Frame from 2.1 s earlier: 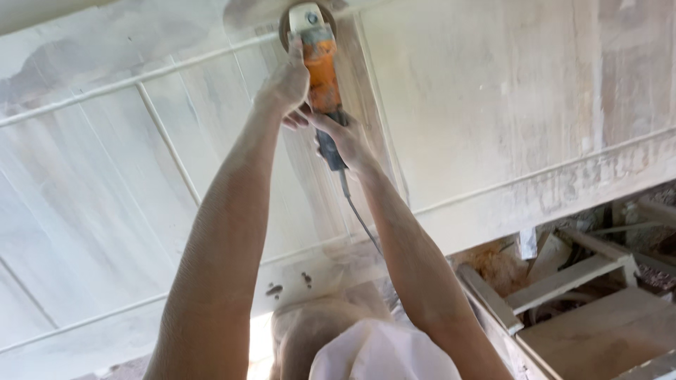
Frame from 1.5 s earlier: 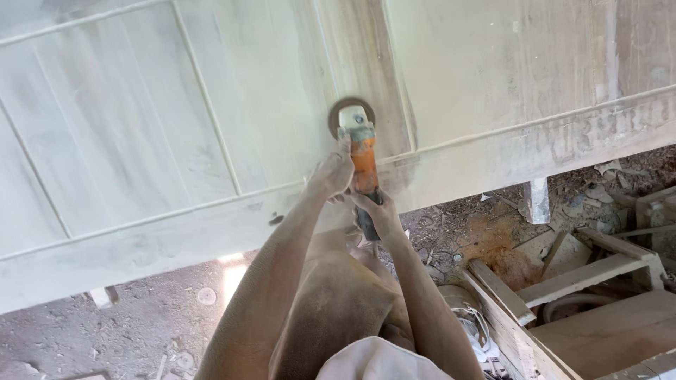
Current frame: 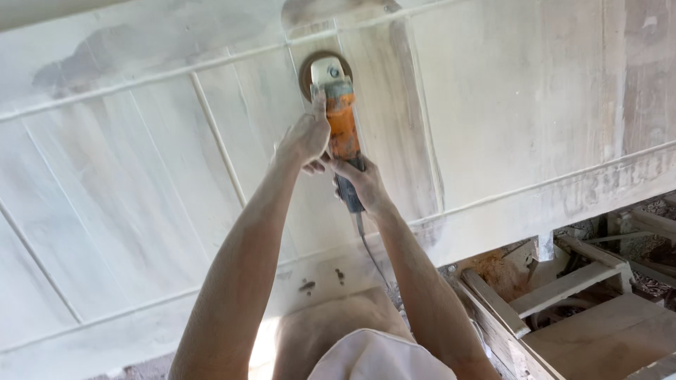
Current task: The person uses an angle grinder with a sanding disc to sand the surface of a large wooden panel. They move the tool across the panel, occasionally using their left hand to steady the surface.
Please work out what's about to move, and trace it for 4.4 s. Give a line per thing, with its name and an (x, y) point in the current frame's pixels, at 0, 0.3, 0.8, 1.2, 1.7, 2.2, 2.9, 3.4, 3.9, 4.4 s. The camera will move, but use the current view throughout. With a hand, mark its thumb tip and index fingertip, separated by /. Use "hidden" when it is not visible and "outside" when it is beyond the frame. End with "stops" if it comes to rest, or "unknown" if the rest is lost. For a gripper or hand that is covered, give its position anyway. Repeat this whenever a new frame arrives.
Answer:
orange corded angle grinder with sanding disc: (341, 127) (360, 209) (417, 290) (468, 271) (502, 245) (479, 245) (517, 244) (509, 226) (498, 185) (435, 151)
left hand: (323, 95)/(332, 130) (344, 188)/(346, 196) (403, 263)/(394, 257) (431, 256)/(415, 231) (439, 157)/(442, 125) (354, 180)/(342, 153) (362, 152)/(345, 127) (411, 170)/(398, 145) (363, 172)/(347, 151) (303, 123)/(276, 117)
right hand: (333, 162)/(335, 163) (356, 242)/(355, 232) (412, 328)/(410, 309) (457, 286)/(453, 285) (487, 256)/(486, 252) (467, 261)/(467, 259) (502, 252)/(504, 244) (492, 233)/(496, 224) (479, 197)/(488, 182) (428, 164)/(430, 130)

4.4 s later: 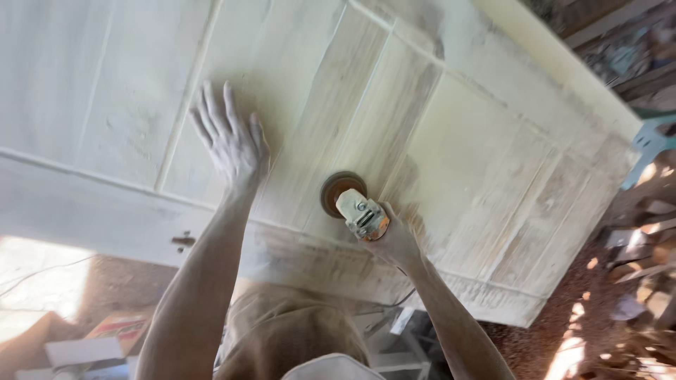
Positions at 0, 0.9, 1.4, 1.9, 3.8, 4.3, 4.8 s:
orange corded angle grinder with sanding disc: (370, 223) (386, 170) (381, 183) (377, 188) (375, 237) (447, 90) (385, 180)
right hand: (359, 232)/(374, 200) (374, 189)/(390, 159) (365, 205)/(385, 189) (364, 209)/(386, 181) (370, 254)/(384, 218) (431, 113)/(451, 98) (367, 201)/(398, 166)

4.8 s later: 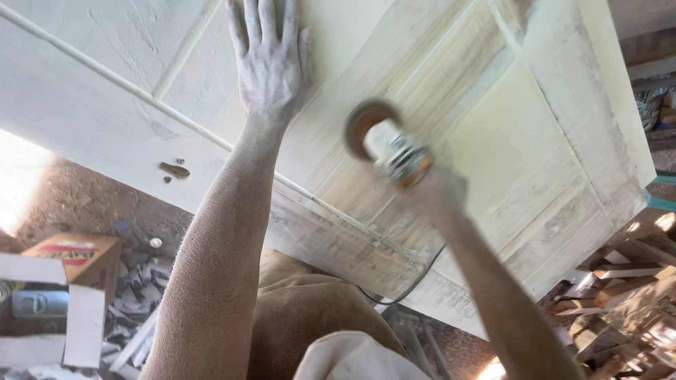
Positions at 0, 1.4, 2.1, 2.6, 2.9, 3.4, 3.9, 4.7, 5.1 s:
orange corded angle grinder with sanding disc: (406, 165) (341, 262) (449, 343) (356, 315) (391, 311) (443, 333) (430, 339) (446, 332) (445, 326)
left hand: (308, 30)/outside (306, 124)/(296, 77) (418, 358)/(404, 343) (343, 323)/(328, 301) (391, 320)/(365, 289) (452, 339)/(411, 324) (439, 350)/(405, 335) (445, 344)/(414, 321) (335, 372)/(331, 354)
right hand: (383, 181)/(421, 155) (335, 286)/(361, 256) (434, 345)/(436, 332) (356, 339)/(391, 304) (384, 333)/(416, 299) (436, 329)/(431, 321) (417, 335)/(420, 328) (440, 327)/(435, 323) (429, 321)/(431, 313)

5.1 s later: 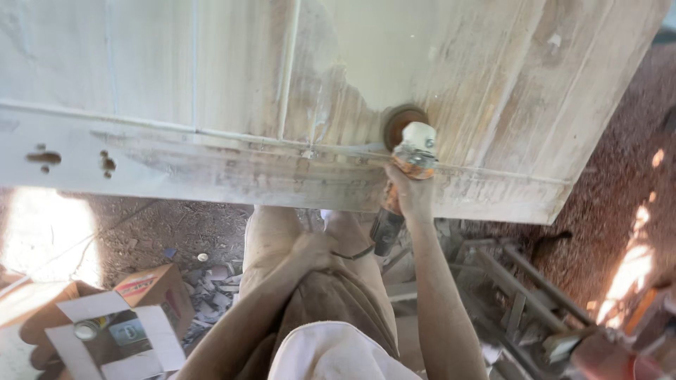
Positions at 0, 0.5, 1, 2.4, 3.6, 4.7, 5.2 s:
orange corded angle grinder with sanding disc: (412, 169) (387, 85) (347, 85) outside outside (272, 42) outside
left hand: (332, 267)/(329, 255) (241, 258)/(237, 251) (258, 257)/(260, 251) (380, 97)/(358, 102) (392, 106)/(396, 93) (266, 23)/(276, 38) outside
right hand: (388, 168)/(394, 162) (365, 103)/(378, 98) (329, 107)/(347, 103) outside outside (294, 72)/(287, 16) outside

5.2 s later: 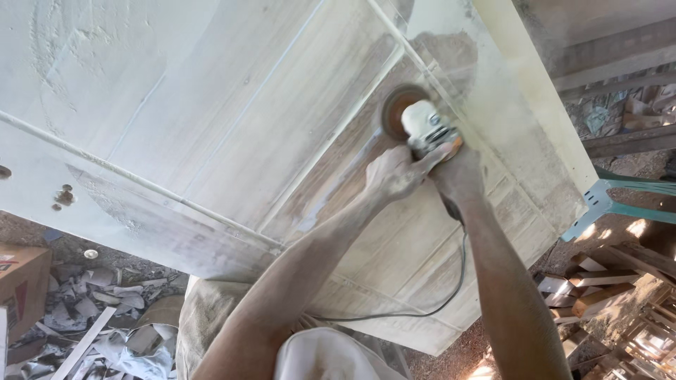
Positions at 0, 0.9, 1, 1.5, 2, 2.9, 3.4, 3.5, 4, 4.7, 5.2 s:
orange corded angle grinder with sanding disc: (435, 141) (340, 236) (357, 227) (324, 250) (418, 156) (304, 251) (299, 248) (313, 236) (279, 255) (307, 248) (414, 148)
left hand: (450, 152)/(418, 182) (346, 253)/(336, 258) (363, 239)/(352, 259) (331, 265)/(322, 279) (429, 171)/(402, 206) (300, 271)/(296, 260) (299, 266)/(299, 275) (311, 249)/(302, 265) (278, 277)/(263, 300) (307, 270)/(284, 283) (419, 163)/(382, 194)
right hand: (420, 163)/(441, 145) (336, 252)/(354, 217) (354, 243)/(370, 208) (327, 263)/(341, 228) (402, 176)/(430, 153) (297, 271)/(315, 236) (294, 266)/(313, 237) (298, 251)/(317, 233) (280, 275)/(295, 236) (299, 266)/(321, 236) (402, 168)/(422, 152)

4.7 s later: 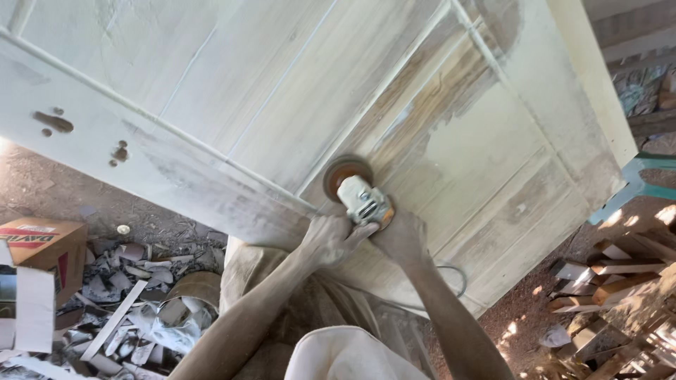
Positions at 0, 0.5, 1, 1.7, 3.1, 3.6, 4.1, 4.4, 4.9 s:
orange corded angle grinder with sanding disc: (371, 208) (489, 115) (509, 92) (384, 218) (367, 216) (426, 164) (497, 109) (545, 56) (409, 172)
left hand: (376, 226)/(346, 240) (502, 125)/(454, 158) (522, 99)/(478, 131) (390, 236)/(367, 251) (380, 233)/(362, 264) (439, 177)/(412, 216) (517, 115)/(485, 154) (568, 58)/(518, 107) (419, 188)/(398, 222)
right hand: (360, 225)/(382, 200) (471, 137)/(491, 123) (484, 106)/(502, 98) (385, 237)/(401, 202) (369, 230)/(385, 200) (419, 185)/(441, 151) (482, 140)/(509, 107) (518, 78)/(541, 78) (409, 193)/(430, 159)

